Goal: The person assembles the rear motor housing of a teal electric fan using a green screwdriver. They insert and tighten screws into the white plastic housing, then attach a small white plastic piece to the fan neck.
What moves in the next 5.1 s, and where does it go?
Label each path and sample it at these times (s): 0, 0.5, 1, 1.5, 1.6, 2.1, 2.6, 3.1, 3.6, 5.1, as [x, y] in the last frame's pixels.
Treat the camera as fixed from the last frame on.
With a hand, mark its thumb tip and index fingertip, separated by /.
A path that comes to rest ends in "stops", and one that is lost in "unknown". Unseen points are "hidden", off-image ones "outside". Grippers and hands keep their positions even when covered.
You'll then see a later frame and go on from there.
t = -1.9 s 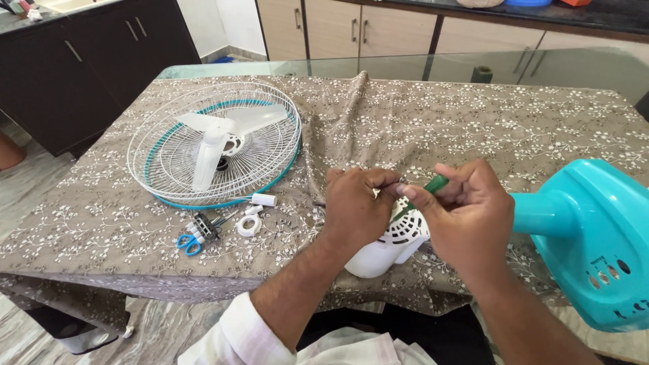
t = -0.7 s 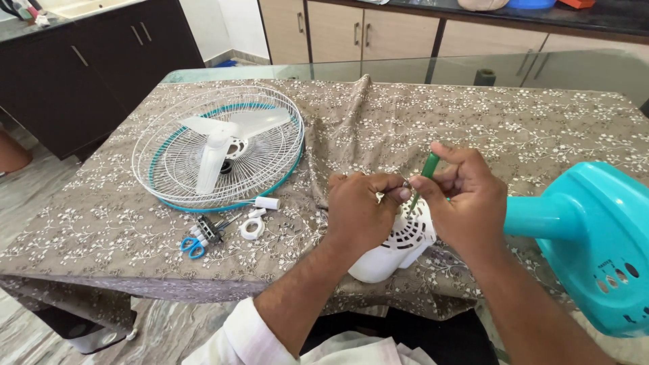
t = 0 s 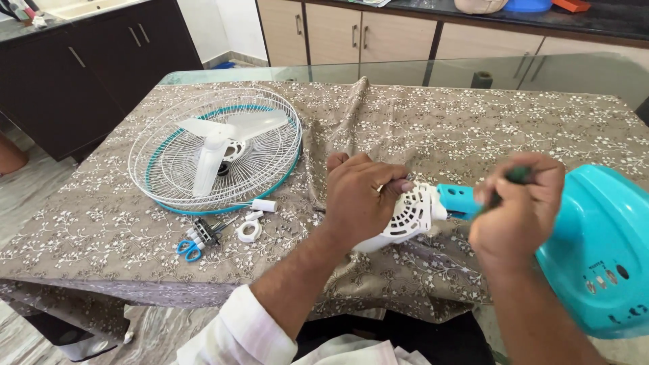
teal fan body with white motor housing: [560, 218] [516, 211] [512, 210] [511, 209] [508, 211] [508, 211] [497, 208] [497, 198] [473, 190] [471, 195]
green screwdriver: [502, 190] [430, 267] [414, 257] [410, 245] [412, 242] [401, 254] [413, 243] [435, 215] [397, 239] [386, 228]
left hand: [408, 181]/[405, 174] [407, 188]/[406, 182] [395, 232]/[407, 221] [377, 207]/[400, 227] [385, 209]/[405, 223] [386, 208]/[392, 227] [376, 200]/[385, 215] [377, 210]/[388, 227] [372, 215]/[381, 238] [370, 221]/[383, 243]
right hand: [500, 176]/[516, 166] [451, 206]/[385, 236] [426, 208]/[403, 222] [414, 207]/[409, 224] [408, 209]/[404, 223] [405, 209]/[398, 226] [403, 218]/[402, 234] [461, 182]/[438, 206] [402, 249]/[407, 236] [385, 237]/[395, 227]

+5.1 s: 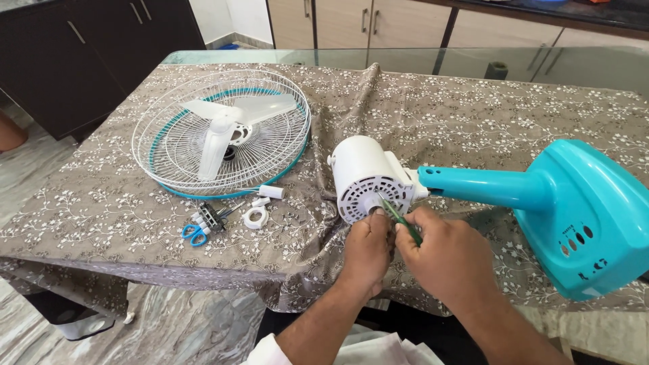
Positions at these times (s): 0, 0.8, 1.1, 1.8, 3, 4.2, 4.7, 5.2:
right hand: [399, 228]/[409, 218] [396, 230]/[405, 221] [397, 229]/[406, 222] [401, 219]/[399, 236] [402, 221]/[406, 228] [402, 221]/[411, 217] [403, 227]/[412, 216] [395, 224]/[407, 218]

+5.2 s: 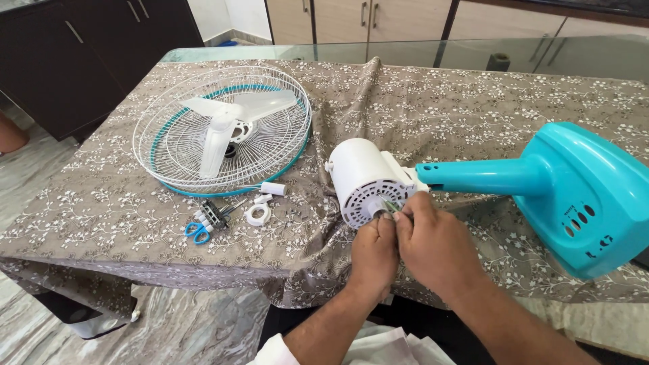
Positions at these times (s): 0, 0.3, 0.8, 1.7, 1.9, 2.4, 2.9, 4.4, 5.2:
green screwdriver: [393, 208] [392, 211] [388, 213] [388, 226] [385, 227] [386, 225] [390, 230] [407, 236] [406, 236]
left hand: [387, 216]/[404, 235] [386, 217]/[402, 237] [383, 220]/[399, 238] [384, 231]/[398, 245] [382, 232]/[395, 246] [385, 232]/[394, 252] [382, 233]/[389, 251] stops
right hand: [398, 217]/[410, 212] [400, 227]/[406, 216] [398, 224]/[408, 213] [391, 238]/[395, 241] [388, 238]/[391, 246] [393, 230]/[402, 241] [387, 233]/[399, 235] [407, 242]/[416, 234] [408, 245]/[416, 240]

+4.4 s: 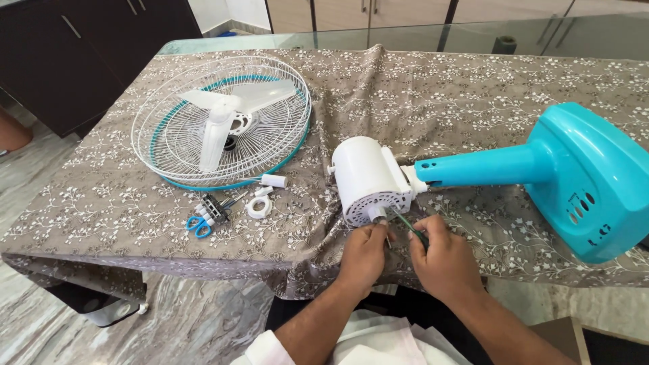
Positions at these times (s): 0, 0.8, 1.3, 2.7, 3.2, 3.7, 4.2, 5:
green screwdriver: [412, 229] [410, 229] [406, 225] [402, 226] [404, 230] [404, 235] [407, 243] [356, 229]
left hand: [383, 224]/[394, 242] [384, 224]/[394, 242] [381, 218]/[394, 237] [379, 219]/[394, 237] [380, 221]/[394, 237] [379, 222]/[393, 238] [373, 227]/[386, 243] [336, 232]/[337, 229]
right hand: [411, 236]/[421, 227] [412, 239]/[420, 234] [411, 241]/[419, 235] [402, 232]/[408, 235] [406, 229]/[405, 234] [410, 225]/[405, 233] [407, 232]/[400, 244] [420, 212]/[416, 218]

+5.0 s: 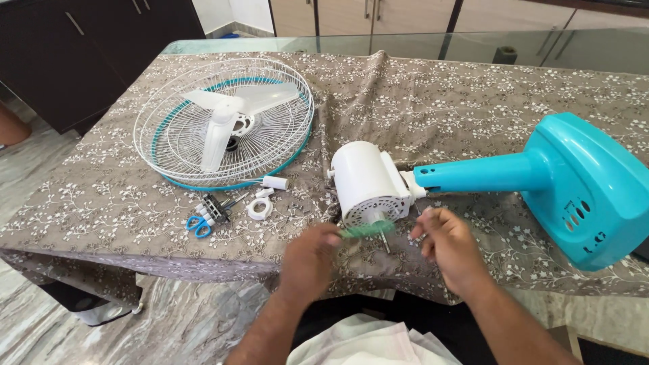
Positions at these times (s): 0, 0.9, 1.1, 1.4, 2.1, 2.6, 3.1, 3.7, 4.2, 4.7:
teal fan body with white motor housing: [485, 174] [485, 174] [485, 174] [487, 154] [482, 123] [442, 72] [424, 87] [410, 88] [403, 89] [400, 90]
green screwdriver: [357, 232] [278, 200] stops
left hand: [338, 235]/[339, 231] [301, 212]/[282, 189] [337, 229]/[348, 182] [348, 202]/[390, 175] [364, 202]/[397, 162] [402, 179]/[380, 126] [409, 174]/[377, 128] [404, 171]/[363, 124] [413, 181]/[360, 142] [415, 186]/[356, 144]
right hand: [422, 216]/[417, 222] [427, 219]/[426, 222] [467, 184]/[450, 196] [480, 151]/[458, 154] [450, 135]/[458, 132] [449, 93]/[422, 86] [414, 111]/[416, 114] [414, 106]/[387, 114] [404, 112]/[385, 124] [411, 120]/[392, 129]

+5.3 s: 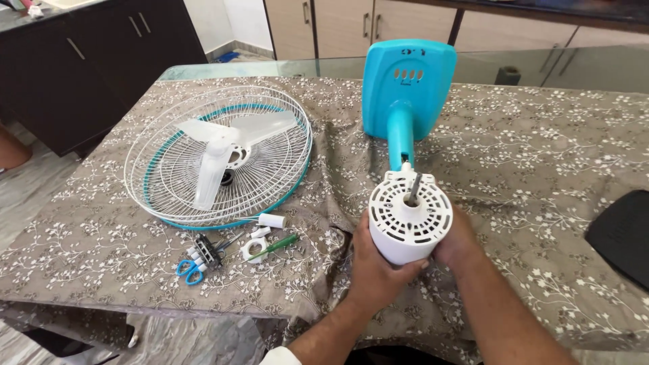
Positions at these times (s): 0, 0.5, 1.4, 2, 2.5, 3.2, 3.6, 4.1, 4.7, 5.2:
teal fan body with white motor housing: [401, 138] [405, 141] [413, 141] [410, 137] [406, 138] [430, 141] [496, 190] [499, 208] [503, 215] [503, 215]
left hand: [423, 263]/[369, 205] [425, 266]/[367, 210] [277, 211]/[284, 213] [386, 254]/[376, 255] [403, 270]/[403, 286] [383, 257]/[393, 276] [343, 211]/[357, 233] [335, 207]/[334, 217] [349, 239]/[344, 229] [275, 231]/[263, 224]
right hand: [435, 190]/[419, 190] [455, 216]/[423, 204] [494, 221]/[450, 206] [482, 189]/[448, 189] [439, 164]/[407, 177] [429, 165]/[408, 171] [443, 178]/[426, 177] [434, 198]/[430, 200] [450, 232]/[430, 253] [341, 295]/[355, 294]

